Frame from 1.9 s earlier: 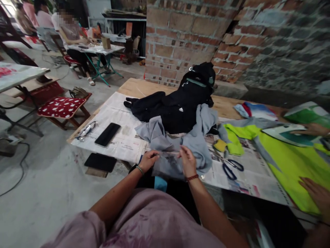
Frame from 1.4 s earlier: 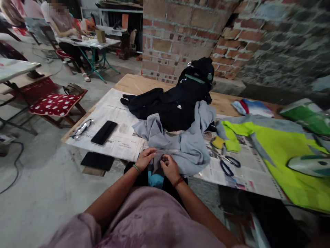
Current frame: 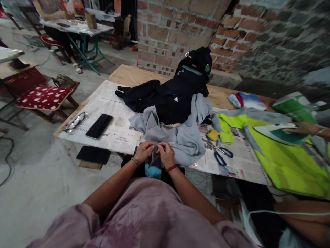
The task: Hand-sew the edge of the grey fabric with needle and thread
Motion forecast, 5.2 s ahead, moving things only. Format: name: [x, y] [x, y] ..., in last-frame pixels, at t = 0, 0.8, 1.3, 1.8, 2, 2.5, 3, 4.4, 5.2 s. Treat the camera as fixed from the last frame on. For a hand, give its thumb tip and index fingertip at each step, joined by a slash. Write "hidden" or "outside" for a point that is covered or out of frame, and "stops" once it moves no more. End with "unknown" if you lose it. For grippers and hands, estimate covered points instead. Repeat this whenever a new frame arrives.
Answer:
grey fabric garment: [172, 136] [173, 133] [174, 133] [174, 138] [175, 137] [175, 138] [176, 134] [188, 140] [188, 140]
sewing needle with thread: [157, 146] [165, 137] [165, 135] [210, 119] [223, 112] [230, 110] [202, 111] hidden hidden
left hand: [154, 146]/[155, 146] [154, 145]/[153, 145] [154, 145]/[154, 145] [154, 145]/[154, 144] [155, 145]/[154, 144] [155, 145]/[154, 144] [155, 144]/[154, 144] [111, 194]/[112, 189] [156, 161]/[148, 165]
right hand: [159, 145]/[159, 145] [168, 133]/[169, 135] [171, 132]/[173, 132] [216, 117]/[214, 117] [230, 111]/[227, 111] [232, 110]/[230, 109] [202, 112]/[200, 110] [187, 171]/[185, 167] [187, 162]/[185, 165]

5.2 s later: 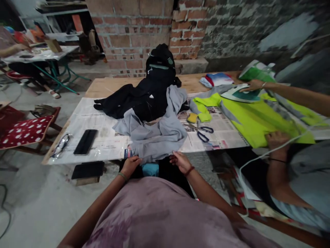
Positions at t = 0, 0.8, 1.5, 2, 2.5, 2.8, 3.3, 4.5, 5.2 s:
left hand: [143, 159]/[138, 164] [129, 141]/[129, 140] [138, 139]/[137, 134] [130, 127]/[132, 125] [133, 148]/[136, 147] [131, 156]/[133, 153] [136, 149]/[133, 138] [133, 146]/[133, 146] [133, 147]/[134, 147]
right hand: [172, 151]/[173, 154] [174, 134]/[174, 133] [180, 142]/[178, 136] [182, 130]/[180, 129] [184, 141]/[181, 139] [185, 147]/[181, 146] [185, 147]/[181, 146] [185, 138]/[183, 135] [186, 138]/[184, 136]

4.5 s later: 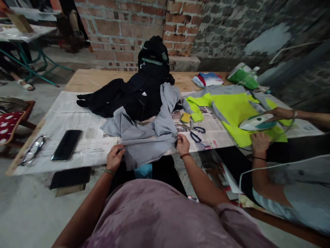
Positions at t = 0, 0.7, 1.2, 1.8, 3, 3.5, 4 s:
left hand: [124, 149]/[124, 149] [124, 150]/[125, 149] [125, 150]/[126, 150] [132, 143]/[130, 147] [112, 138]/[112, 140] [106, 140]/[107, 143] [111, 134]/[113, 137]
right hand: [179, 139]/[177, 135] [180, 138]/[178, 136] [179, 139]/[178, 137] [178, 139]/[176, 137] [159, 145]/[158, 142] [162, 142]/[160, 140] [122, 153]/[121, 149]

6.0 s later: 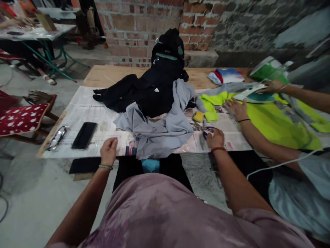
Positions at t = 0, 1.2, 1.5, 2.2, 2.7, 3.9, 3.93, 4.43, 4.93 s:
blue-handled scissors: [204, 130] [202, 132] [201, 138] [196, 162] [162, 161] [206, 136] [206, 135] [207, 139] [207, 139]
sewing needle with thread: hidden hidden hidden hidden [140, 140] hidden hidden [145, 159] [151, 161]
right hand: [208, 133]/[208, 131] [205, 140]/[209, 135] [202, 149]/[206, 139] [196, 165]/[190, 161] [163, 160]/[157, 165] [205, 139]/[204, 137] [203, 138]/[201, 136] [150, 163]/[141, 159] [152, 160]/[152, 162]

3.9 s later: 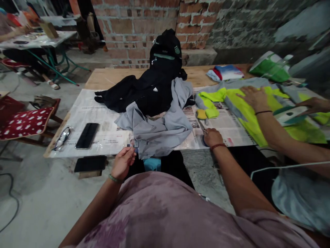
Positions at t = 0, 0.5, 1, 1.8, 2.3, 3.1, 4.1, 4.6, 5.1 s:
sewing needle with thread: hidden [145, 155] [150, 157] [167, 149] [167, 149] [166, 149] [158, 154] stops
left hand: [135, 149]/[135, 151] [147, 158]/[146, 160] [151, 159]/[150, 162] [148, 165]/[150, 161] [145, 195]/[145, 199] [155, 162]/[161, 161] [156, 156]/[156, 156] [156, 154]/[156, 152] [156, 154]/[156, 153]
right hand: [202, 135]/[200, 133] [149, 159]/[141, 155] [151, 156]/[151, 158] [167, 149]/[167, 149] [167, 151]/[166, 151] [166, 149]/[166, 150] [159, 154]/[158, 156] [155, 157]/[154, 159] [158, 155]/[156, 157]

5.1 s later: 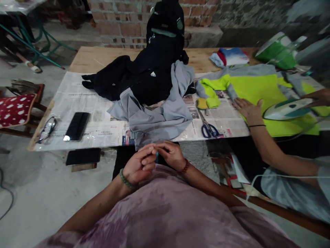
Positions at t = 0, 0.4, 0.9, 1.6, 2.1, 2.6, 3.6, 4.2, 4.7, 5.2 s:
left hand: [154, 148]/[154, 147] [151, 143]/[151, 139] [150, 150]/[155, 148] [151, 152]/[155, 153] [152, 153]/[152, 154] [154, 154]/[155, 153] [153, 153]/[152, 154] [152, 154]/[149, 155] [152, 151]/[148, 153] [149, 150]/[144, 151]

